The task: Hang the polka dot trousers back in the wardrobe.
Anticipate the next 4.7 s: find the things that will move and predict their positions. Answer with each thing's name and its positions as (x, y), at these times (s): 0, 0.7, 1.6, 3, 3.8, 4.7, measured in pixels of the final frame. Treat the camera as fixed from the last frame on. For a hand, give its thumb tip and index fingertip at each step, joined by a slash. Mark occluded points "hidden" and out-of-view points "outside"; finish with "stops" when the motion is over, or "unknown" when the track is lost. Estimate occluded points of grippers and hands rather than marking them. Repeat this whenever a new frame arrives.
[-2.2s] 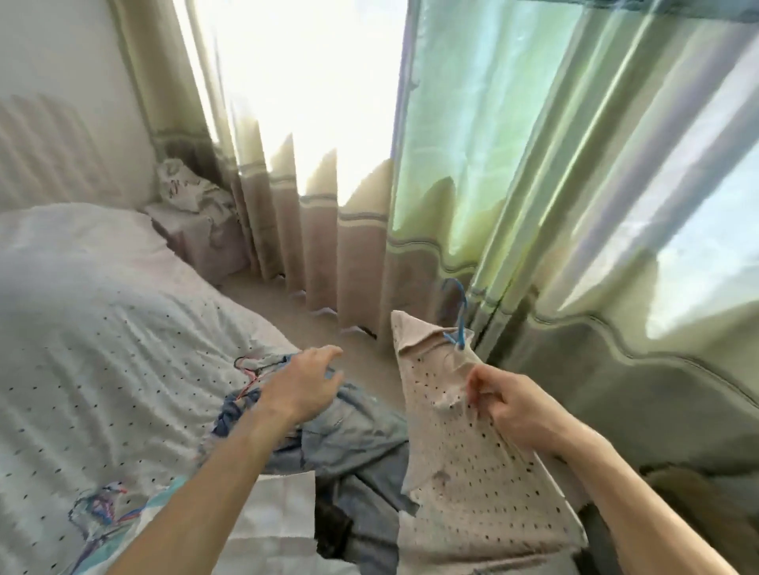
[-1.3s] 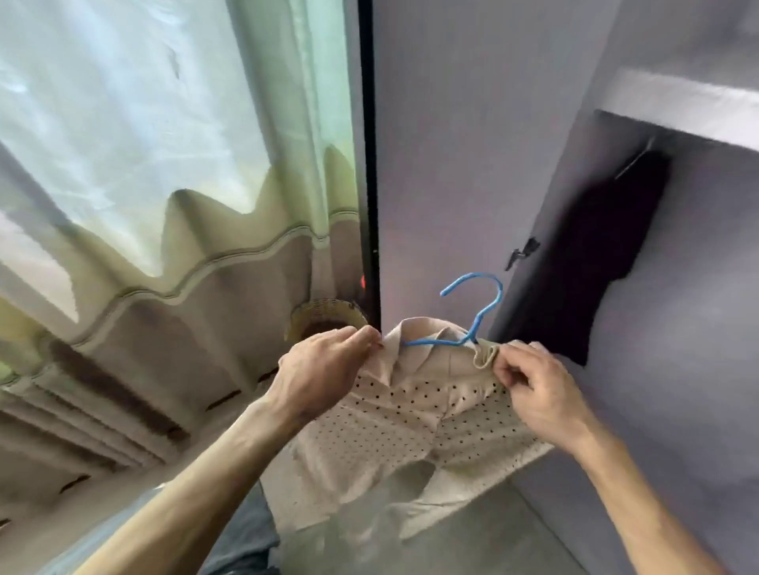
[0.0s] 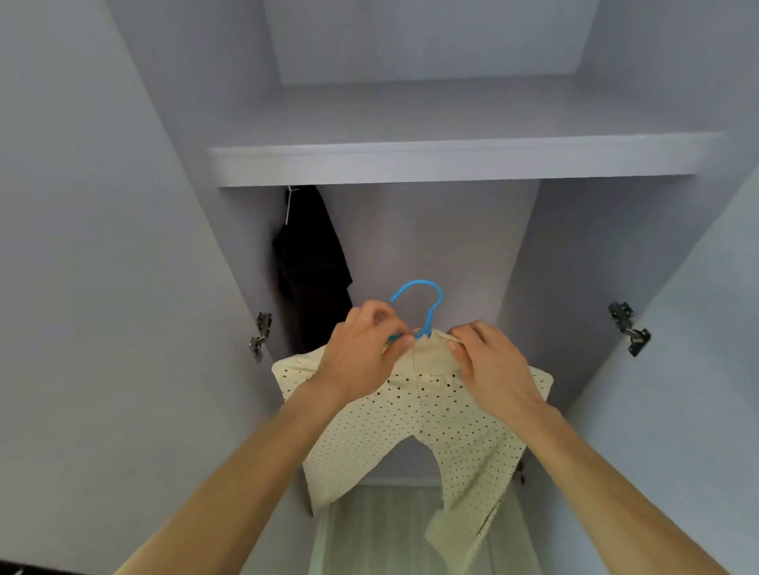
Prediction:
cream polka dot trousers on blue hanger: (417, 415) (429, 425) (392, 373) (328, 298) (321, 294) (321, 294)
left hand: (410, 337)/(408, 334) (445, 333)/(425, 351) (277, 175)/(268, 128) (258, 157)/(233, 120) (265, 159)/(245, 121) (280, 456)/(276, 427)
right hand: (453, 342)/(453, 342) (474, 356)/(469, 348) (394, 293)/(398, 303) (297, 210)/(306, 199) (308, 251)/(304, 254) (354, 426)/(348, 406)

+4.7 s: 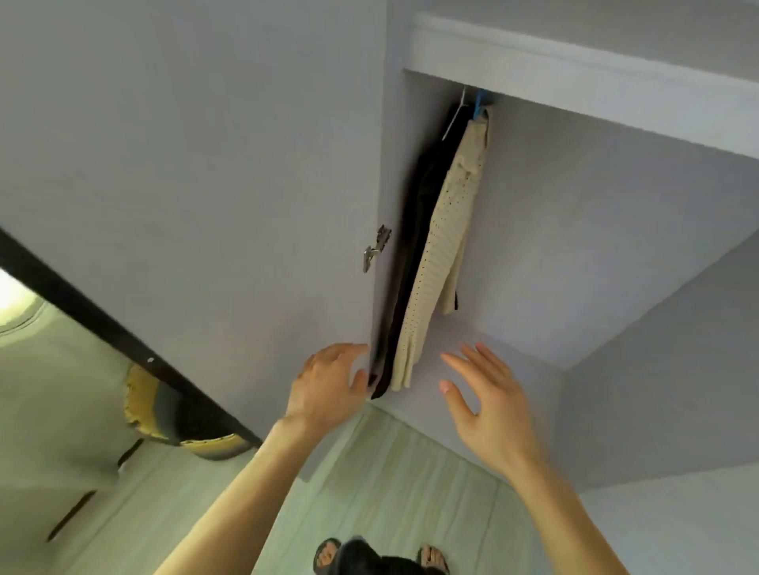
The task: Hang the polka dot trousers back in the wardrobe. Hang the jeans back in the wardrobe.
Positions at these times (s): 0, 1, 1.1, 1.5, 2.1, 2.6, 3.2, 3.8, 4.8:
left hand: (359, 369)/(364, 341) outside outside unknown
right hand: (445, 382)/(442, 358) outside outside unknown

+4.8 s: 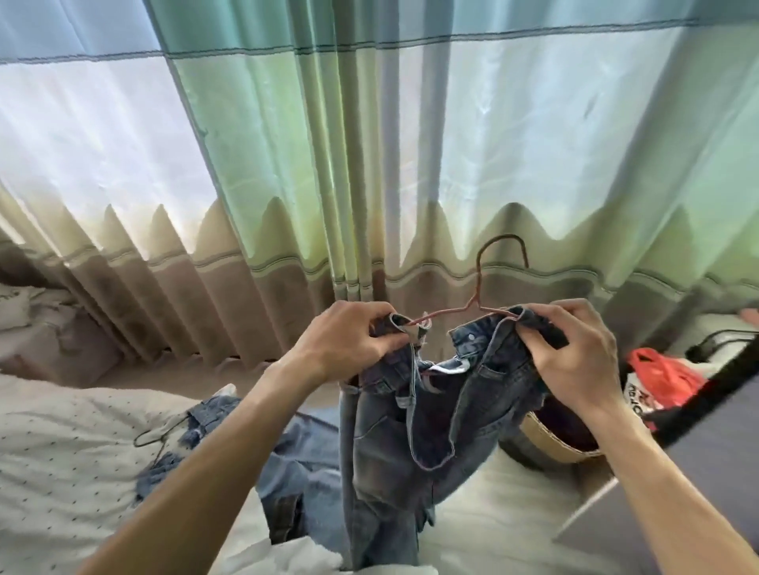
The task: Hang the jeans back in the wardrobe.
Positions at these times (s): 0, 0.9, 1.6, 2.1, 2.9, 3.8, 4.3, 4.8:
faded blue jeans on pink hanger: (421, 445) outside outside outside outside outside outside outside
left hand: (411, 338)/(402, 336) outside outside unknown
right hand: (520, 327)/(519, 311) outside outside unknown

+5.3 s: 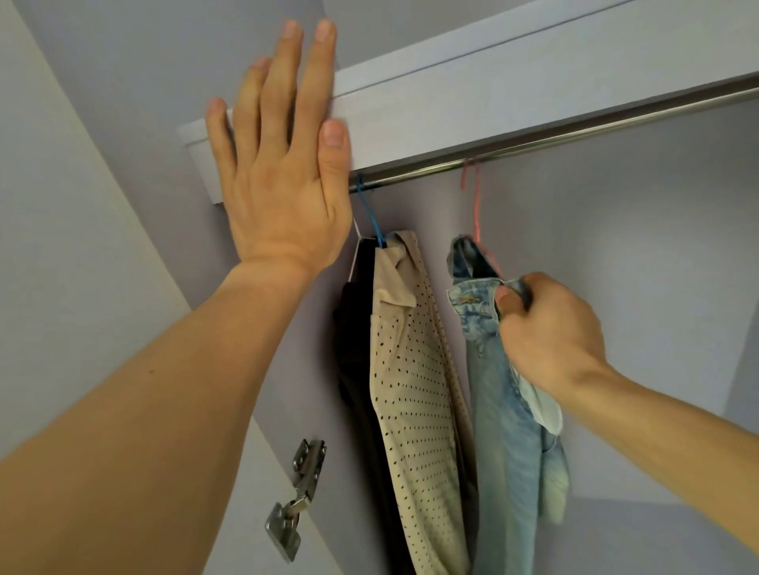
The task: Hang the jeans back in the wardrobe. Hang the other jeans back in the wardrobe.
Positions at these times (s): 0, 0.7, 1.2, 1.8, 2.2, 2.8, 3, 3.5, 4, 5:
faded blue jeans on pink hanger: (508, 439) (435, 418) (429, 426) (440, 435) stops
left hand: (319, 119)/(301, 36) (319, 122)/(302, 46) (327, 122)/(311, 44) (350, 142)/(311, 37) outside/(380, 498) unknown
right hand: (505, 285)/(509, 302) (367, 318)/(386, 275) (344, 329)/(369, 273) (565, 368)/(522, 277) unknown

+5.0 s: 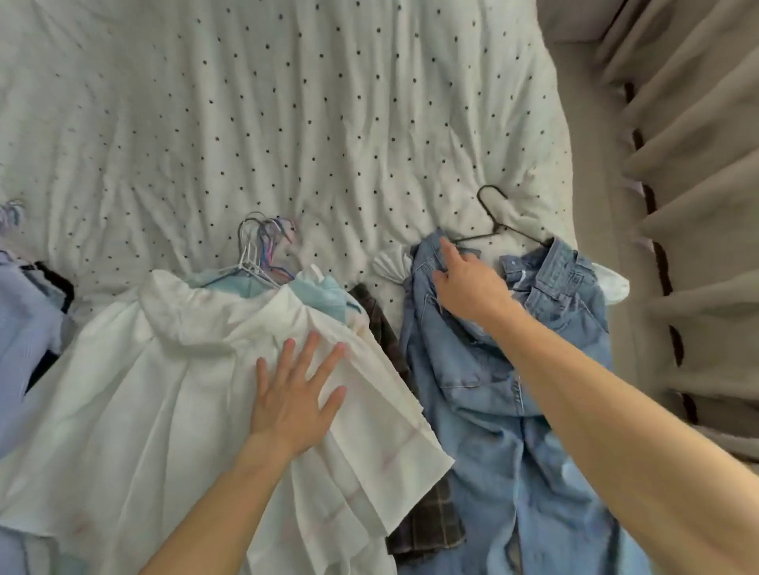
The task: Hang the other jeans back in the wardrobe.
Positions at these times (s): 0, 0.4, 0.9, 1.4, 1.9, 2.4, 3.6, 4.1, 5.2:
blue jeans on dark hanger: (510, 397) (524, 395) (513, 413) outside outside hidden hidden hidden hidden
left hand: (341, 387)/(337, 341) (348, 386)/(337, 347) (345, 394)/(337, 351) (316, 519)/(341, 475) unknown
right hand: (437, 270)/(444, 235) (414, 242)/(455, 237) (473, 272)/(501, 272) unknown

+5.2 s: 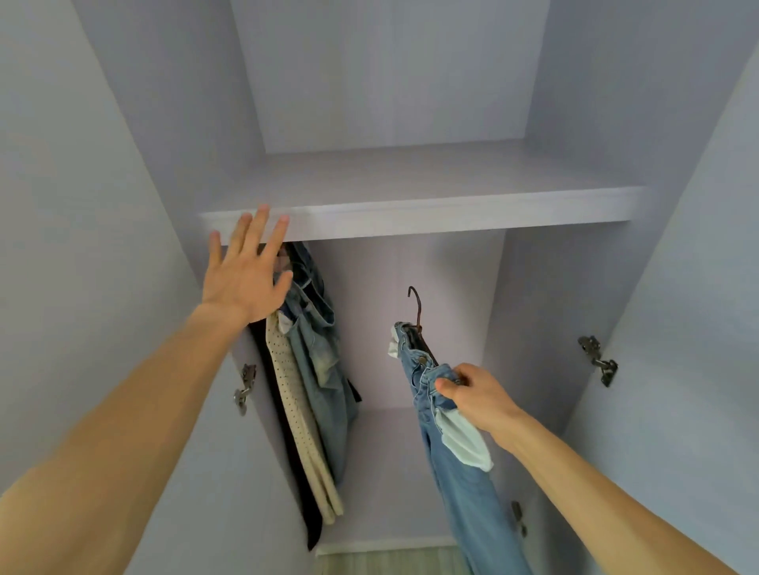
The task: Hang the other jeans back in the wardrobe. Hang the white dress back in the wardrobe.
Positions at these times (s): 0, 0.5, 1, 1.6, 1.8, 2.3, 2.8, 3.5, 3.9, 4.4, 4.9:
blue jeans on dark hanger: (457, 462) (391, 368) (353, 356) (327, 344) (324, 341) (326, 349) (325, 353) (325, 353) (325, 353) hidden hidden
left hand: (292, 266)/(280, 213) (273, 228)/(256, 194) (272, 226)/(252, 192) (267, 226)/(248, 193) (269, 226)/(250, 193) (271, 228)/(253, 194) (276, 271)/(268, 223) outside outside unknown
right hand: (437, 380)/(442, 389) (386, 320)/(390, 325) (346, 297)/(351, 302) (289, 275)/(303, 270) (271, 285)/(290, 272) (269, 299)/(291, 273) (343, 323)/(339, 294) outside/(351, 548) outside unknown

